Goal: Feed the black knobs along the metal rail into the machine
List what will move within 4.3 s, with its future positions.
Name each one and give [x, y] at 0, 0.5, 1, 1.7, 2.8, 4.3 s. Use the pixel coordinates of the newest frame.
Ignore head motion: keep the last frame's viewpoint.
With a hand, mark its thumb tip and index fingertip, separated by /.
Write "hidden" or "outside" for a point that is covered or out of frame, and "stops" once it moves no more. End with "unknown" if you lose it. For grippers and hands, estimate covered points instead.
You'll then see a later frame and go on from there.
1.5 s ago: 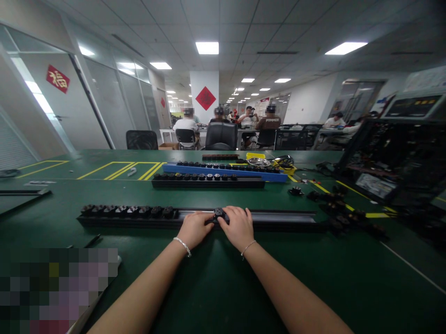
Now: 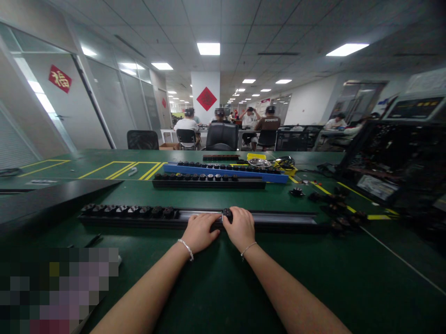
black knob: [227, 214] [229, 214] [233, 214] [237, 214] [244, 214] [253, 215]
right hand: [227, 216]/[228, 212] [229, 216]/[230, 212] [232, 216]/[234, 213] [237, 216]/[238, 213] [243, 216]/[244, 212] [250, 216]/[253, 211]

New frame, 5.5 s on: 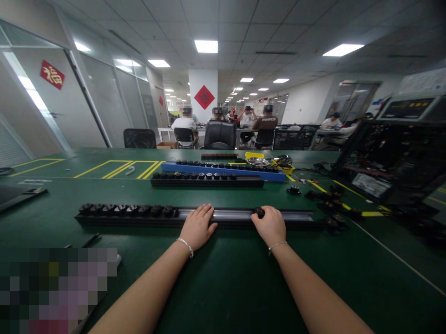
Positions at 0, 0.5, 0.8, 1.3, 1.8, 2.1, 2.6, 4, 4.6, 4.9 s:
black knob: [260, 212] [262, 213] [263, 213] [265, 214] [266, 214] [267, 214] [271, 213] [285, 213] [290, 213] [291, 213]
right hand: [258, 213]/[259, 211] [260, 214]/[261, 211] [260, 214]/[262, 210] [262, 214]/[264, 209] [263, 214]/[266, 210] [264, 214]/[267, 210] [267, 214]/[271, 210] [280, 214]/[285, 210] [285, 213]/[290, 210] [286, 213]/[291, 210]

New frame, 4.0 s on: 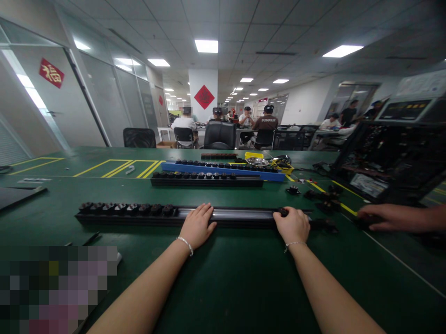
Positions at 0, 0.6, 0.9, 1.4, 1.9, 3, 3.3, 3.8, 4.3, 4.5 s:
black knob: [284, 212] [288, 212] [290, 212] [293, 212] [297, 212] [307, 213] [309, 213] [313, 214] [314, 214] [317, 214]
right hand: [279, 213]/[284, 210] [283, 213]/[289, 210] [285, 212]/[290, 210] [287, 212]/[293, 210] [292, 212]/[298, 209] [301, 213]/[312, 210] [304, 213]/[313, 210] [307, 214]/[316, 211] stops

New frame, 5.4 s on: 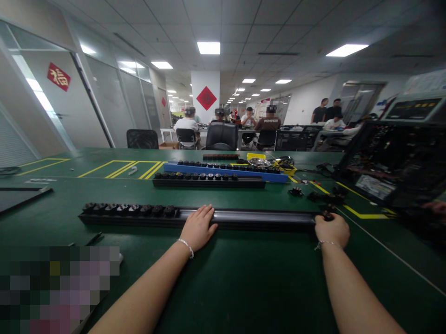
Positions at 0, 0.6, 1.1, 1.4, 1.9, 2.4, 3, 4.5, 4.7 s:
black knob: [328, 216] [341, 220] [347, 223] [352, 226] [362, 231] [362, 231] [362, 231] hidden hidden
black knob: [169, 211] [169, 211] [169, 211] [170, 211] [171, 212] [179, 210] [185, 211] [193, 211] [196, 212]
right hand: [319, 216]/[327, 215] [330, 218]/[337, 219] unknown

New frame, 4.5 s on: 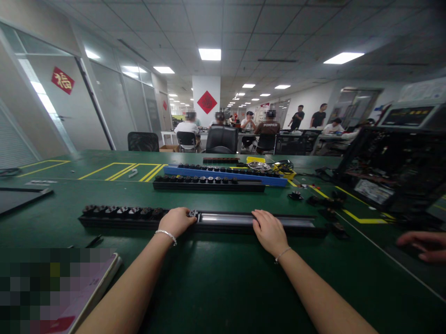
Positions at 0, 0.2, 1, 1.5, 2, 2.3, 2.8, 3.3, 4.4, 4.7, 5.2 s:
black knob: [193, 214] [196, 215] [202, 215] [204, 214] [206, 215] [208, 216] [210, 215] [214, 216] [220, 217] stops
left hand: [195, 218]/[191, 218] [198, 218]/[193, 217] [203, 218]/[198, 216] [206, 218]/[201, 217] [207, 219]/[203, 216] [207, 219]/[203, 216] [208, 220]/[205, 216] [209, 221]/[208, 214] [214, 223]/[217, 218] stops
right hand: [255, 220]/[252, 213] [255, 220]/[252, 213] [255, 220]/[252, 213] [255, 220]/[251, 213] [255, 220]/[252, 213] [255, 220]/[252, 213] [247, 224]/[243, 216] [233, 231]/[226, 220] [234, 232]/[225, 222] [233, 232]/[225, 222] [226, 219]/[229, 210]

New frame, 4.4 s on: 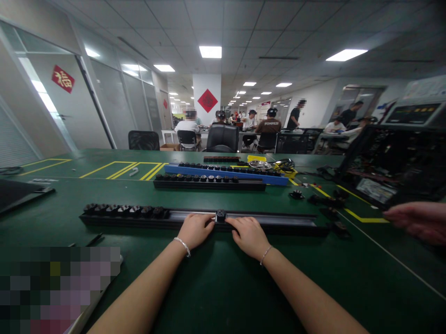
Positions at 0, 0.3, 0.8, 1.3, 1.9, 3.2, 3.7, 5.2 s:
black knob: [221, 216] [222, 216] [223, 215] [225, 215] [228, 215] [237, 216] [237, 216] [245, 216]
right hand: [234, 231]/[225, 221] [234, 231]/[226, 221] [227, 218]/[230, 209] [222, 217]/[224, 211] [225, 216]/[228, 212] [235, 215]/[236, 215] [235, 215]/[237, 214] [242, 216]/[245, 214]

